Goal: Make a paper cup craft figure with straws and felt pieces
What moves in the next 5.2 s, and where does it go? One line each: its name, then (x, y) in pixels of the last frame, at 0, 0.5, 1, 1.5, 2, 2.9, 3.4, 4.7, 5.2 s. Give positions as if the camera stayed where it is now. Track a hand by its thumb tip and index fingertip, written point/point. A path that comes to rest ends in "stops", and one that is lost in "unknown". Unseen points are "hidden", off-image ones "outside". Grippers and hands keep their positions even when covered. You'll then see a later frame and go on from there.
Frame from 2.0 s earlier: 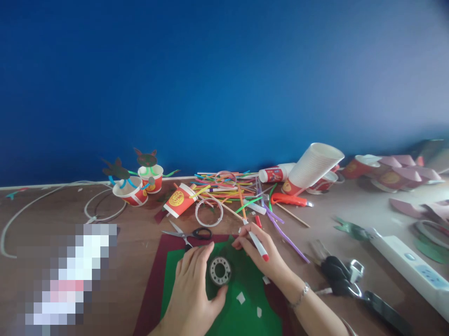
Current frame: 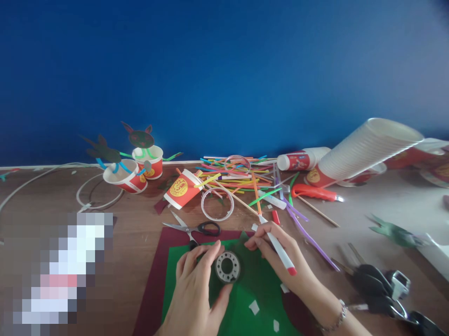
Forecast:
small white tape roll: (227, 266) (228, 266) (227, 265) (228, 267) (227, 268) (227, 266) (229, 266) (228, 265) (232, 278)
white marker with red end: (279, 249) (279, 248) (279, 248) (266, 262) (259, 268) (236, 240) (224, 240) (275, 248) (266, 264)
small dark green felt piece: (242, 250) (242, 251) (242, 256) (241, 316) (241, 316) (241, 316) (241, 316) (241, 316) (241, 267)
left hand: (217, 277)/(221, 243) (218, 277)/(220, 242) (221, 277)/(221, 242) (224, 278)/(221, 241) (224, 278)/(221, 240) (223, 276)/(215, 229) (224, 273)/(215, 227) (226, 276)/(215, 229) (228, 286)/(221, 239)
right hand: (255, 237)/(256, 242) (256, 237)/(256, 241) (255, 238)/(256, 239) (254, 247)/(255, 255) (236, 256)/(246, 270) (224, 245)/(233, 261) (220, 244)/(221, 247) (262, 237)/(248, 239) (260, 268)/(247, 253)

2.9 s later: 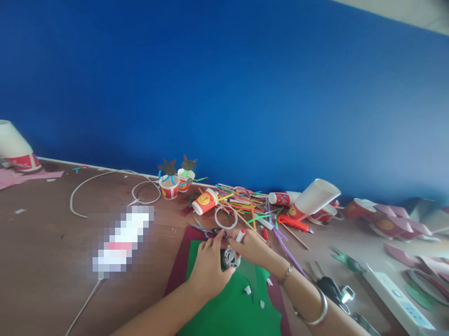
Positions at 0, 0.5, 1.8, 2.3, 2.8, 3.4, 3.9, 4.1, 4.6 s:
small white tape roll: (232, 258) (232, 259) (232, 257) (236, 261) (240, 269) (240, 269) (241, 268) stops
white marker with red end: (240, 237) (231, 239) (264, 244) (257, 260) (261, 261) stops
small dark green felt piece: (245, 268) (245, 268) (245, 268) (243, 251) (243, 253) (241, 250) (239, 245) stops
left hand: (228, 265)/(225, 231) (228, 266)/(225, 229) (229, 267)/(226, 230) (231, 271)/(232, 232) (235, 280)/(240, 239) (236, 282)/(241, 241) (234, 281)/(238, 240) (235, 283)/(237, 241) (237, 279)/(238, 241)
right hand: (232, 240)/(237, 251) (229, 241)/(228, 244) (257, 235)/(247, 240) (254, 264)/(246, 251) (249, 261)/(246, 253) (251, 265)/(245, 249) (254, 267)/(246, 251) (255, 272)/(246, 251) (256, 270)/(247, 248)

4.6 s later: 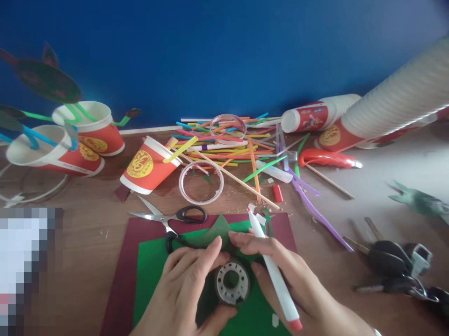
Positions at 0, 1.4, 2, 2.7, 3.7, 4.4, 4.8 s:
small white tape roll: (232, 282) (231, 278) (231, 277) (231, 270) (229, 274) (201, 247) (150, 209)
white marker with red end: (274, 271) (282, 304) (261, 288) (229, 257) outside (276, 222) (249, 219)
left hand: (228, 294)/(221, 240) (230, 301)/(225, 235) (231, 305)/(226, 236) (229, 291)/(219, 227) (231, 302)/(220, 228) (202, 274)/(161, 222) (147, 232)/(109, 201)
right hand: (263, 277)/(242, 251) (255, 292)/(255, 302) (246, 283)/(248, 291) (230, 266)/(256, 305) (238, 333)/(229, 330) (252, 215)/(246, 204) (245, 226)/(231, 207)

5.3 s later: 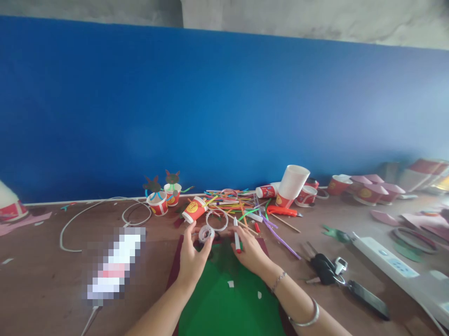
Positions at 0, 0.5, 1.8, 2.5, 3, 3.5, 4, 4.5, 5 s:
white marker with red end: (236, 237) (236, 240) (249, 235) (238, 249) stops
left hand: (210, 237)/(196, 222) (211, 239)/(204, 224) (206, 254)/(216, 243) (211, 257)/(218, 258) stops
right hand: (237, 246)/(228, 234) (238, 248)/(226, 236) (240, 228)/(237, 236) (226, 250)/(232, 254) (228, 252)/(232, 256) (226, 251)/(231, 256) (225, 252)/(230, 257) (228, 254)/(232, 258) (229, 250)/(233, 255)

